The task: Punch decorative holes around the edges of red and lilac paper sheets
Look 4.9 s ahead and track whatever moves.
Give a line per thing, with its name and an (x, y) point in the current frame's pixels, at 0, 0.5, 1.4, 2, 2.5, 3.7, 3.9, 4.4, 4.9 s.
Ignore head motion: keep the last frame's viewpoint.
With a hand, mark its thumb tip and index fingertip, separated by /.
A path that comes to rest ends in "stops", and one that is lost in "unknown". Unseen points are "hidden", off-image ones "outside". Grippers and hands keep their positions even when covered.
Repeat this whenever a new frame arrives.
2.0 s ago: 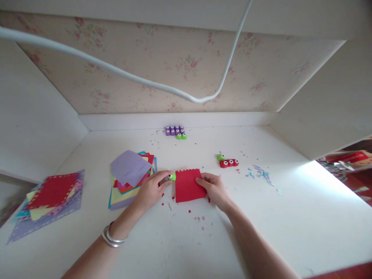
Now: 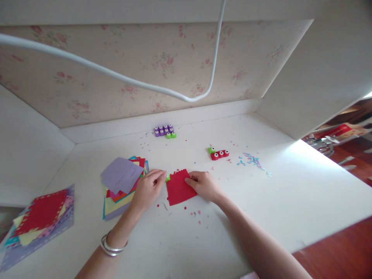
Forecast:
red paper sheet: (180, 188) (180, 187) (182, 187) (181, 188) (180, 188) (181, 183) (183, 178) stops
green craft punch: (167, 177) (167, 178) (158, 177) (195, 149) (220, 147) (216, 149) stops
green craft punch: (169, 136) (169, 136) (169, 136) (169, 136) (169, 136) (169, 135) (166, 140) (160, 176) (164, 180)
left hand: (165, 175)/(168, 175) (169, 175)/(168, 175) (160, 173)/(160, 174) (196, 149)/(199, 147) (219, 147)/(221, 148) (166, 137)/(170, 134) (165, 141)/(167, 139) (162, 178)/(164, 171) (163, 184)/(163, 177)
right hand: (189, 179)/(191, 187) (189, 179)/(190, 186) (192, 180)/(194, 185) (191, 180)/(191, 185) (191, 178)/(189, 183) (190, 176)/(190, 181) (191, 171)/(189, 174) (192, 171)/(189, 175) (189, 172)/(186, 176)

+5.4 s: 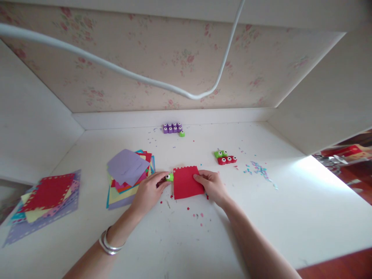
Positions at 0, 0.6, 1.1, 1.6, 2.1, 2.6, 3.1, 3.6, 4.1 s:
left hand: (169, 182)/(170, 174) (170, 183)/(171, 174) (170, 183)/(171, 174) (171, 183)/(171, 174) (169, 182)/(169, 173) (169, 181)/(169, 172) (172, 172)/(174, 175) (171, 172)/(170, 177) (167, 175)/(168, 174)
right hand: (195, 175)/(191, 178) (193, 179)/(193, 186) (194, 179)/(196, 187) (194, 178)/(194, 186) (192, 176)/(190, 184) (192, 176)/(192, 186) (192, 176)/(192, 185) (193, 176)/(191, 184) (196, 176)/(194, 183)

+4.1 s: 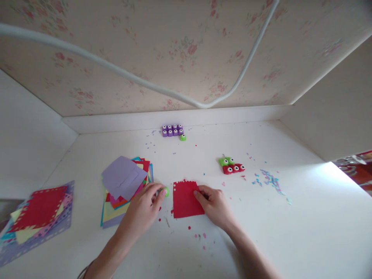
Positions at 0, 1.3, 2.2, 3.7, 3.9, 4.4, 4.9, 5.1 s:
red paper sheet: (187, 199) (189, 205) (188, 198) (190, 191) (190, 192) (188, 194) stops
green craft punch: (166, 192) (238, 161) stops
green craft punch: (183, 137) (183, 137) (183, 138) (172, 186) stops
left hand: (165, 193)/(166, 189) (235, 159)/(243, 160) (180, 142)/(187, 140) (169, 191)/(173, 183) (170, 191)/(174, 183) stops
right hand: (198, 192)/(196, 200) (200, 193)/(197, 198) (199, 190)/(196, 195) (200, 186)/(195, 187) (200, 186)/(195, 188) (197, 189)/(192, 190) (198, 189)/(194, 195) (198, 188)/(196, 197)

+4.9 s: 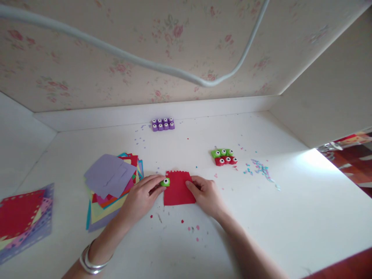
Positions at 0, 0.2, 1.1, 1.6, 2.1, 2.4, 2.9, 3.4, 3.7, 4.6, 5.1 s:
green craft punch: (165, 182) (165, 182) (167, 180) (166, 181) (151, 182) (164, 164) (206, 154) (217, 152) stops
purple craft punch: (155, 128) (155, 128) (155, 128) (155, 128) (155, 128) (155, 128) (155, 128) (155, 128) (155, 128) (153, 132) (154, 158)
left hand: (163, 188)/(165, 179) (163, 188)/(165, 178) (166, 177)/(164, 184) (165, 178)/(163, 185) (154, 183)/(155, 177) (167, 166)/(170, 161) (208, 156)/(213, 154) (218, 156)/(220, 154) (208, 150)/(211, 149) (154, 134)/(155, 133) (155, 162)/(158, 160)

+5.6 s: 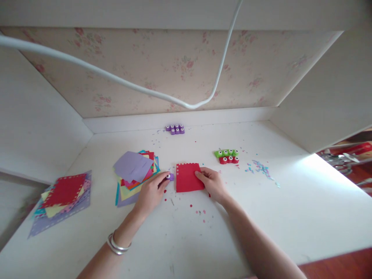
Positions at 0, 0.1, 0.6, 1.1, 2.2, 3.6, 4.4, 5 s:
purple craft punch: (170, 177) (171, 178) (171, 179) (172, 180) (174, 179) (165, 185) (207, 154) (212, 151)
left hand: (168, 180)/(171, 174) (169, 181)/(172, 174) (169, 182)/(172, 174) (170, 183)/(174, 175) (171, 180)/(172, 173) (166, 185)/(167, 184) (207, 157)/(211, 154) unknown
right hand: (197, 172)/(193, 173) (197, 172)/(193, 173) (196, 171)/(192, 173) (194, 173)/(190, 174) (194, 175)/(193, 182) (196, 176)/(197, 183) (196, 176)/(195, 182) (197, 175)/(195, 181)

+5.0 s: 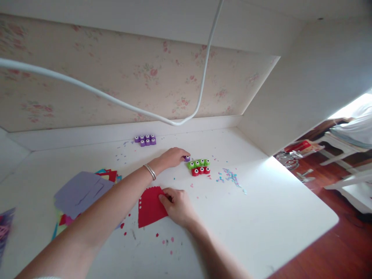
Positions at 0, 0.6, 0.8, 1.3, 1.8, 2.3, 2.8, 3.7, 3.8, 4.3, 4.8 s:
red paper sheet: (152, 207) (152, 206) (152, 206) (152, 204) (155, 200) (154, 201) stops
purple craft punch: (142, 143) (142, 143) (142, 141) (138, 156) (130, 191) (136, 202) (136, 204) (137, 205) (137, 205) (138, 207) (138, 209)
right hand: (164, 196)/(162, 203) (164, 196)/(162, 202) (164, 196)/(161, 201) (163, 195)/(161, 200) (164, 193)/(161, 195) (162, 193)/(160, 194) (162, 193)/(159, 195) (162, 194)/(159, 195) (162, 194)/(159, 196) (162, 195)/(158, 199) (163, 195)/(163, 204)

